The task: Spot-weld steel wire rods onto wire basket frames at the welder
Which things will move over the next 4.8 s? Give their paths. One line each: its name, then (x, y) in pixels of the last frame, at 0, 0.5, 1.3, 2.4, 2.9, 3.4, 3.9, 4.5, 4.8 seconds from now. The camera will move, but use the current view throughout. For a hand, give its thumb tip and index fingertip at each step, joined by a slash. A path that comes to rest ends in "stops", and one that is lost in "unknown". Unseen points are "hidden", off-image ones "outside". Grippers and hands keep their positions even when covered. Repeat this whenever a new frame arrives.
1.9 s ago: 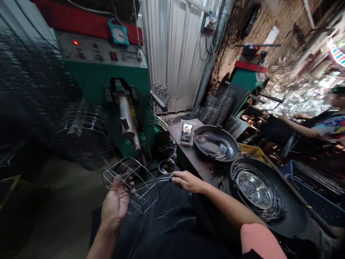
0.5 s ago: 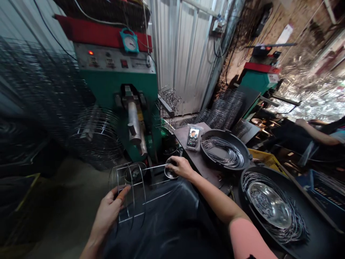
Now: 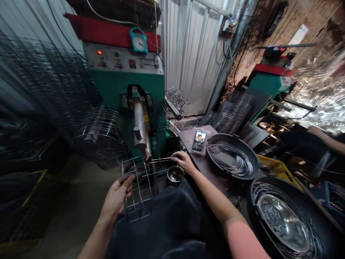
wire basket frame: (136, 189) (139, 181) (136, 179) (137, 176) (138, 175) (137, 172) (138, 171) (138, 199) (143, 211)
curved steel wire rod: (162, 159) (160, 159) (157, 157) (163, 151) (154, 154) (153, 151) (154, 149) (165, 159) (177, 161)
left hand: (136, 178)/(133, 177) (137, 170)/(136, 170) (136, 167)/(135, 168) (135, 165)/(133, 167) (137, 164)/(135, 166) (136, 161)/(133, 163) (136, 158)/(133, 160) (133, 183)/(132, 186) (123, 231)/(118, 201)
right hand: (172, 158)/(171, 158) (168, 156)/(168, 157) (164, 155)/(164, 156) (176, 162)/(174, 161) (160, 159)/(159, 160) (158, 156)/(157, 157) (158, 154)/(157, 155) (149, 225)/(143, 221) (152, 192)/(150, 199)

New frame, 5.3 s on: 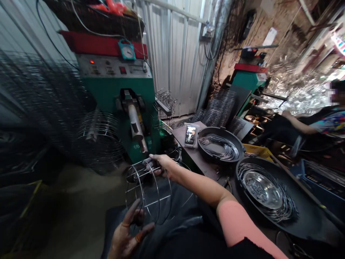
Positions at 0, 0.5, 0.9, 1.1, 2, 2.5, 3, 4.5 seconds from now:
wire basket frame: (148, 191) (148, 187) (134, 183) (135, 183) (139, 169) (140, 166) (141, 166) (138, 161)
curved steel wire rod: (166, 152) (163, 158) (161, 163) (161, 164) (150, 152) (149, 148) (152, 146) (147, 144)
left hand: (149, 224)/(139, 201) (146, 212)/(139, 198) (132, 190)/(127, 185) (133, 185)/(129, 183) (136, 160)/(133, 163) (137, 156)/(133, 161) (137, 155)/(133, 160) (134, 152)/(130, 157)
right hand: (150, 155)/(144, 161) (155, 145)/(150, 156) (183, 159)/(180, 155) (176, 166)/(172, 161) (152, 149)/(156, 151) (153, 146)/(156, 148) (159, 149)/(163, 150) (150, 148)/(154, 148)

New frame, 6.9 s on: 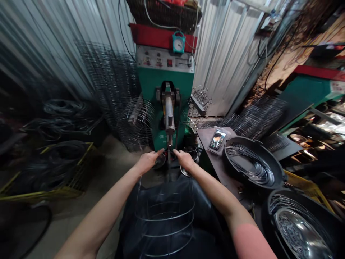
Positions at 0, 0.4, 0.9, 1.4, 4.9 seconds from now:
wire basket frame: (164, 212) (168, 209) (169, 207) (166, 207) hidden
left hand: (154, 157)/(163, 149) (157, 151)/(163, 146) stops
right hand: (179, 156)/(173, 151) (179, 150)/(174, 146) (178, 149)/(174, 146) (179, 150)/(174, 147) (272, 206)/(268, 203)

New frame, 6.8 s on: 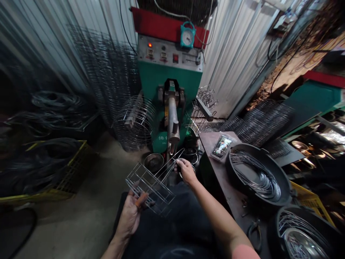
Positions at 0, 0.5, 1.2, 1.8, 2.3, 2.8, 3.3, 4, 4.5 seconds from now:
wire basket frame: (150, 188) (151, 186) (151, 182) (161, 225) (160, 205) (158, 209) (157, 205) (151, 204) (150, 202)
short steel wire piece: hidden hidden hidden hidden hidden hidden hidden (185, 174) (181, 167)
left hand: (147, 195)/(139, 182) (147, 189)/(140, 179) (143, 181)/(137, 175) unknown
right hand: (176, 160)/(175, 164) (176, 155)/(176, 158) (178, 156)/(179, 159) (188, 211)/(179, 218) (255, 198)/(251, 193) (296, 257)/outside (284, 227)/(284, 231) (185, 174)/(185, 180) (180, 166)/(180, 172)

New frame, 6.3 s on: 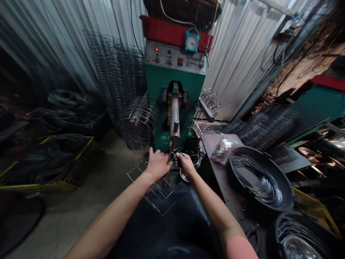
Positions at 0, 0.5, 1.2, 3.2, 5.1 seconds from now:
left hand: (172, 162)/(169, 160) (172, 161)/(168, 160) (167, 160)/(163, 154) (84, 196)/(79, 185) unknown
right hand: (176, 153)/(176, 158) (174, 193)/(171, 191) (169, 187)/(170, 193) unknown

